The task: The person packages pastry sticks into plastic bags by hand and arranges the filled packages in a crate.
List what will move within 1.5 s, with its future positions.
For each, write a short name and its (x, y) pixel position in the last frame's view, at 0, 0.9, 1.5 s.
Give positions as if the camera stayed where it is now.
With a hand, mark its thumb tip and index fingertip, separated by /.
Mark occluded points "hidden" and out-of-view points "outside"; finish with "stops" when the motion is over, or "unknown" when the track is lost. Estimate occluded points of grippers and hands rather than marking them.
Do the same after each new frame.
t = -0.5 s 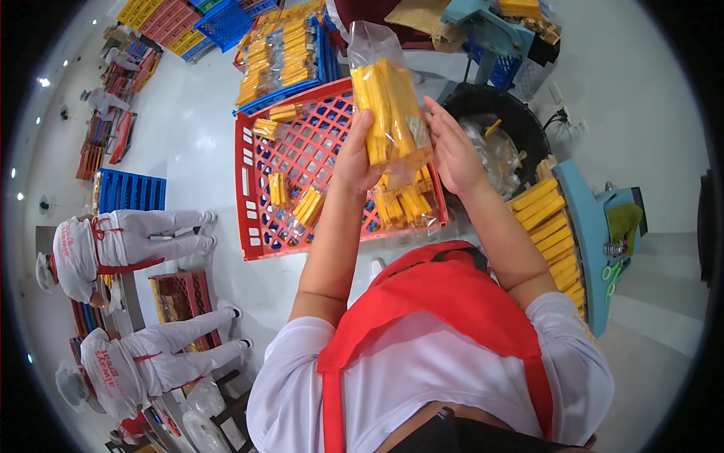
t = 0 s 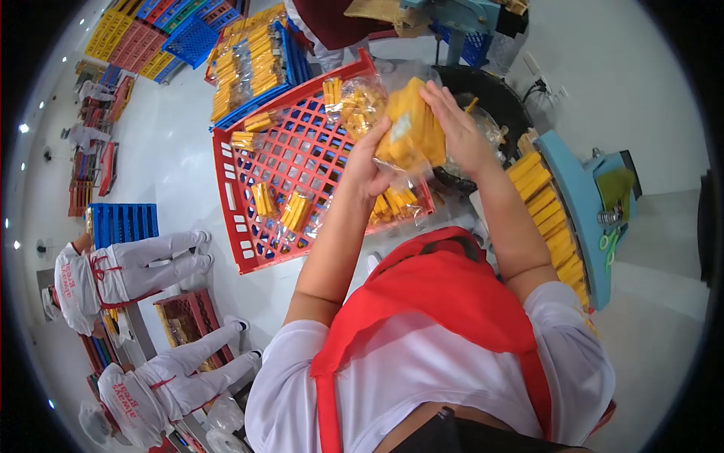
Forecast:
clear plastic bag of yellow pastry sticks: (412, 127) (433, 132) (335, 177)
left hand: (386, 120)/(405, 110) (400, 120)/(435, 111) (337, 201)/(332, 163)
right hand: (431, 109)/(424, 86) (494, 98)/(499, 74) (409, 183)/(408, 137)

